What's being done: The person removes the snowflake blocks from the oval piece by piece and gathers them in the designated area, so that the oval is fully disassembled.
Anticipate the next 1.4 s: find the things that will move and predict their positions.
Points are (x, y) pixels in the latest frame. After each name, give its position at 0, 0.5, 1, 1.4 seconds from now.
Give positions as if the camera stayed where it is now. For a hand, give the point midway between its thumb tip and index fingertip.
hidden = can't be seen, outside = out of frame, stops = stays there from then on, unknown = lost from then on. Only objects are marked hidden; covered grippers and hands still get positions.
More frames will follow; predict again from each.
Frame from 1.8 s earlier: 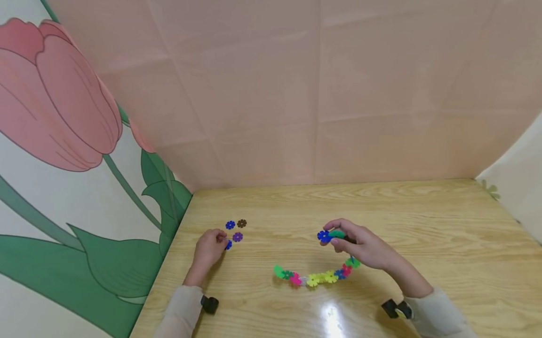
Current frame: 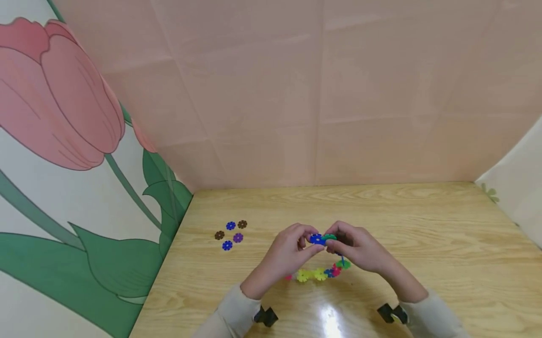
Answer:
dark blue snowflake block: (317, 239) (315, 237) (311, 236) (284, 232)
left hand: (332, 241) (333, 240) (327, 238) (300, 234)

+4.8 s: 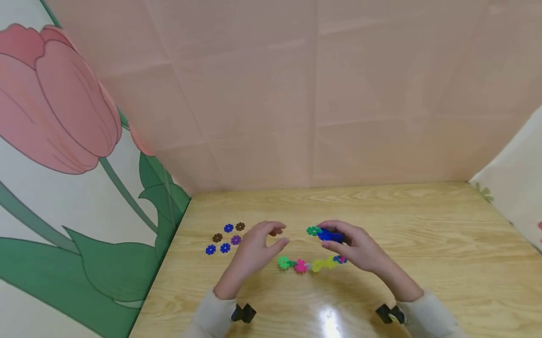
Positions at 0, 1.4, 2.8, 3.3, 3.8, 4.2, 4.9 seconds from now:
teal green snowflake block: (313, 231) (308, 232) (256, 233) (253, 233) stops
dark blue snowflake block: (324, 235) (320, 237) (319, 235) (318, 235) (314, 233) stops
left hand: (297, 234) (323, 235) (267, 231) (262, 229) (281, 222) (310, 228) (326, 238)

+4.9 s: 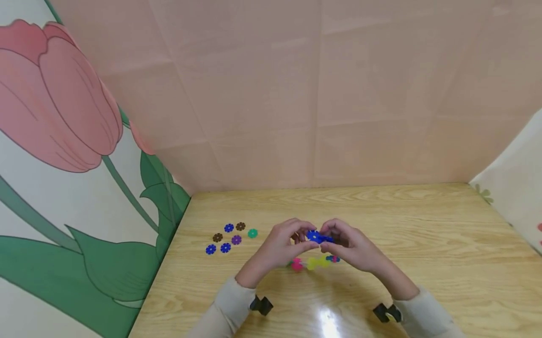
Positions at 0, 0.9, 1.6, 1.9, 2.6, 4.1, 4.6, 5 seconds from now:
multicolored snowflake block chain: (323, 262) (328, 260) (335, 266) (333, 264) (335, 267) (328, 261) stops
dark blue snowflake block: (313, 236) (310, 237) (295, 238) (273, 241) (247, 245) stops
dark blue snowflake block: (326, 238) (325, 238) (328, 233) (330, 232) (328, 232) (318, 234) (314, 235) (313, 236)
light blue snowflake block: hidden hidden hidden (337, 240) (335, 239) (328, 239) (324, 241) (323, 242)
light green snowflake block: hidden hidden hidden (347, 244) (346, 244) (339, 242) (335, 243) (335, 244)
left hand: (327, 238) (328, 239) (311, 238) (288, 240) (260, 245) (323, 235) (329, 239) (326, 239)

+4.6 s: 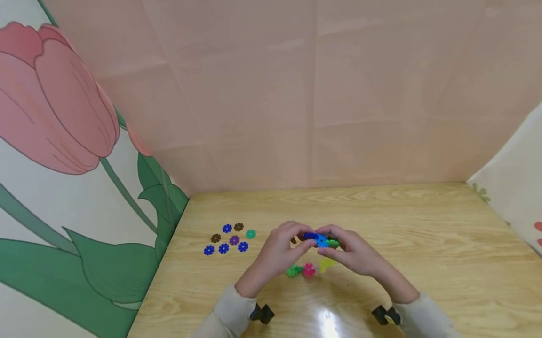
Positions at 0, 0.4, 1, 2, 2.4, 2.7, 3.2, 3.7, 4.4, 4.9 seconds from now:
dark blue snowflake block: (311, 236) (309, 236) (293, 236) (239, 258) (233, 259) stops
light blue snowflake block: (322, 241) (320, 243) (322, 239) (325, 237) (324, 238) (324, 237) (320, 234) (313, 240) stops
left hand: (326, 239) (323, 239) (307, 238) (250, 257) (244, 258) (244, 258) (283, 247) (322, 240) (329, 243) (327, 241)

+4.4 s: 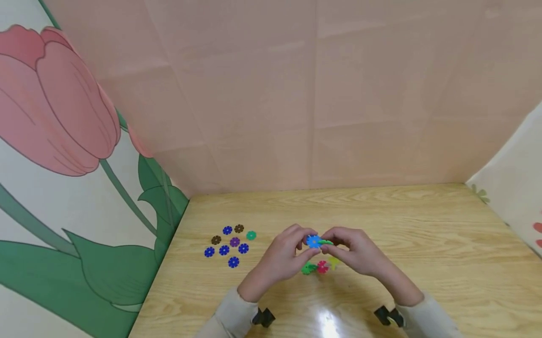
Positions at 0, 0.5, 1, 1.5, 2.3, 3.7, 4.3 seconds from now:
light blue snowflake block: (313, 241) (312, 240) (277, 247) (232, 258) (219, 264) stops
light green snowflake block: (325, 242) (328, 241) (333, 232) (333, 228) (327, 226) (307, 236) (306, 237)
pink snowflake block: hidden hidden hidden hidden (332, 235) (319, 240) (318, 242)
left hand: (330, 244) (327, 242) (292, 249) (246, 257) (233, 265) (319, 238) (320, 240)
right hand: (332, 247) (335, 249) (338, 238) (341, 233) (336, 235) (328, 242) (328, 243)

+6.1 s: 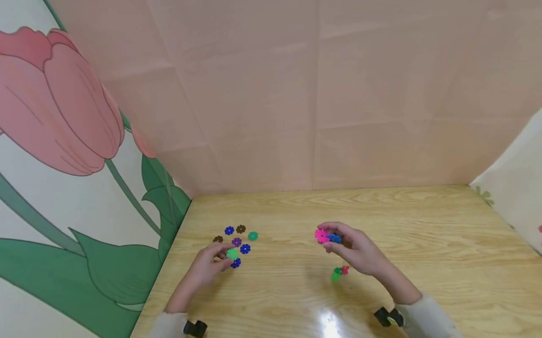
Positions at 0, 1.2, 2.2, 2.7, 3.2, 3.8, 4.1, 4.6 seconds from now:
light green snowflake block: (232, 253) (207, 267) stops
pink snowflake block: (322, 236) (322, 235) (315, 237) (310, 240) (309, 240) (309, 240) (307, 239) (302, 234)
left hand: (244, 254) (218, 268) (302, 241) (322, 241) (324, 241) (326, 241) (324, 241) (317, 235)

